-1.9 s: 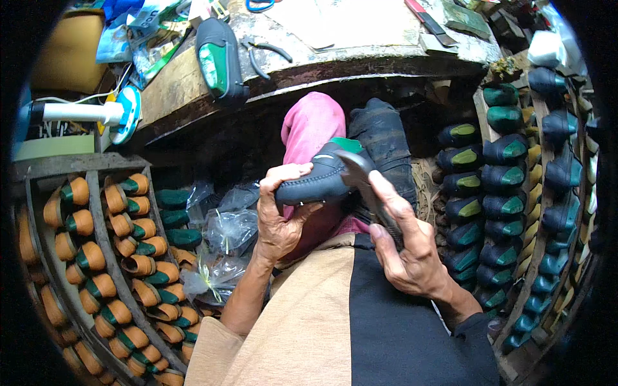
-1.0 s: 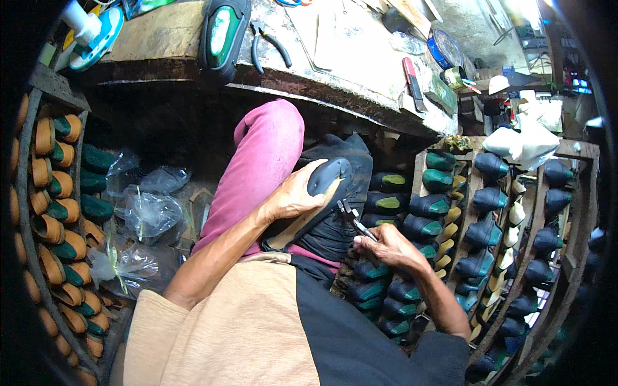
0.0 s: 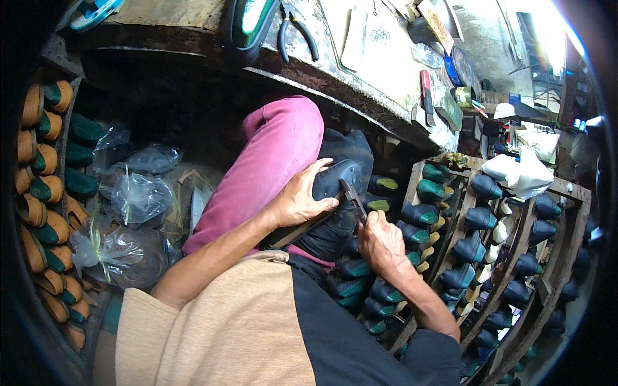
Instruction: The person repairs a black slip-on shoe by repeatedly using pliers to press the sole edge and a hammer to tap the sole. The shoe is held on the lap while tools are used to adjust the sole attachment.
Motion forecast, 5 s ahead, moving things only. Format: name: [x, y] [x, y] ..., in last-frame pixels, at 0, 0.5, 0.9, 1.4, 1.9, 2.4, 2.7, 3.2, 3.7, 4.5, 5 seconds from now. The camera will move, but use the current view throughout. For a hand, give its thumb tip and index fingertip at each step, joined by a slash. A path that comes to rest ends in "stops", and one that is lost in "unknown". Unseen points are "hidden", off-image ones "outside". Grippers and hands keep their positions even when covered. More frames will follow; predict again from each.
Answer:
black slip-on shoe on a green last: [317, 207] [310, 207] [309, 210] [293, 209] [290, 208] [295, 197] [305, 196] [308, 196] [312, 195] [313, 199] [314, 200]
metal lasting pliers: [358, 206] [346, 217] [343, 226] [336, 254] [363, 208] [367, 179] [408, 87] [378, 52] [366, 143] [358, 159] [374, 183]
left hand: [333, 203]/[330, 160] [338, 184]/[334, 169] [347, 195]/[339, 176] [351, 208]/[345, 184] [345, 205]/[338, 182] [345, 192]/[333, 173] [334, 171]/[316, 162] [336, 171]/[318, 159] [338, 173]/[321, 165] [338, 178]/[324, 165] [342, 176]/[324, 170]
right hand: [357, 224]/[371, 225] [340, 228]/[345, 240] [331, 232]/[331, 254] [330, 256]/[328, 271] [354, 223]/[360, 234] [366, 190]/[377, 201] [389, 95]/[395, 96] [378, 65]/[384, 59] [351, 154]/[349, 159] [342, 170]/[342, 171] [366, 206]/[385, 166]

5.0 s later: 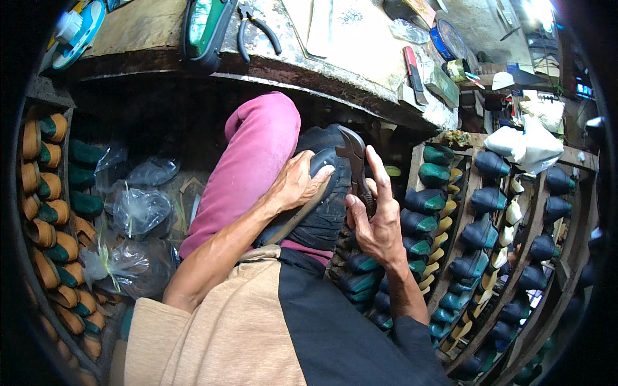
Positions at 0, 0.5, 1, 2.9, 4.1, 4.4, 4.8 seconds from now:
black slip-on shoe on a green last: [304, 196] [302, 197] [299, 195] [284, 172] stops
metal lasting pliers: [358, 172] [352, 163] [373, 149] [276, 206] [278, 210] [314, 218] [323, 208]
left hand: [330, 169]/[312, 164] [329, 173]/[313, 162] [329, 185]/[313, 161] [252, 173]/[244, 145] [272, 169]/[250, 150] [269, 165]/[250, 142] [270, 167]/[252, 143]
right hand: [353, 198]/[367, 152] [355, 195]/[360, 151] [365, 172]/[379, 130] [273, 226]/[280, 230] [278, 236]/[289, 241] [313, 234]/[330, 225] [316, 232]/[334, 202]

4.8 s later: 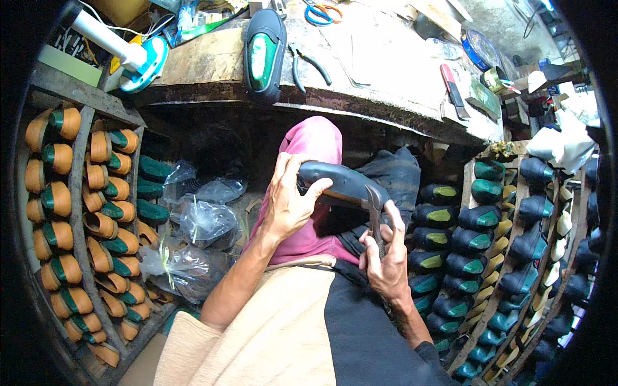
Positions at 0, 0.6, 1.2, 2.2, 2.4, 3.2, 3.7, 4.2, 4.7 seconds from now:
metal lasting pliers: [376, 220] [339, 183] [334, 180] [397, 81] [354, 129] [343, 145] [371, 177] [344, 182] [341, 184]
right hand: [369, 243]/[386, 215] [350, 212]/[357, 171] [350, 196]/[352, 158] [390, 95]/[395, 94] [350, 148]/[358, 154] [334, 167]/[347, 169] [360, 206]/[358, 202] [343, 205]/[348, 197] [339, 205]/[346, 204]

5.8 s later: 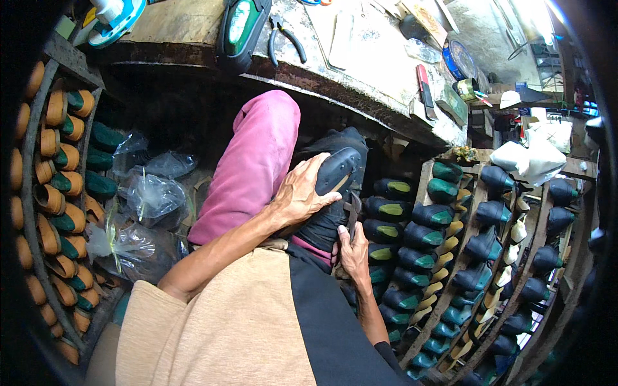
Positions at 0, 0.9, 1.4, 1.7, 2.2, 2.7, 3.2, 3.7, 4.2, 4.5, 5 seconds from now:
black slip-on shoe on a green last: [319, 191] [332, 171] [296, 146] [305, 146] [301, 143] [316, 145] [307, 144] [302, 145] [304, 143] [307, 136] [306, 136]
metal lasting pliers: [352, 217] [402, 122] [398, 85] stops
wooden-handled cobbler's hammer: hidden hidden hidden hidden hidden [389, 213] [406, 185] [388, 176] [377, 155] [382, 151] [366, 159]
left hand: [337, 195]/[327, 152] [345, 187]/[354, 137] [315, 169]/[325, 130] [320, 170]/[332, 137] [314, 165]/[325, 131] [327, 180]/[344, 141] [328, 173]/[330, 134] [321, 170]/[328, 135] [328, 174]/[329, 133] [330, 168]/[322, 128] [336, 166]/[318, 128]
right hand: [340, 227]/[344, 233] [392, 134]/[403, 130] [388, 138]/[391, 144] [346, 158]/[348, 164] [338, 157]/[341, 162] [380, 222]/[373, 226] [399, 192]/[391, 185] [382, 187]/[390, 192] [372, 173]/[385, 178] [374, 165]/[380, 167] [361, 165]/[362, 160]

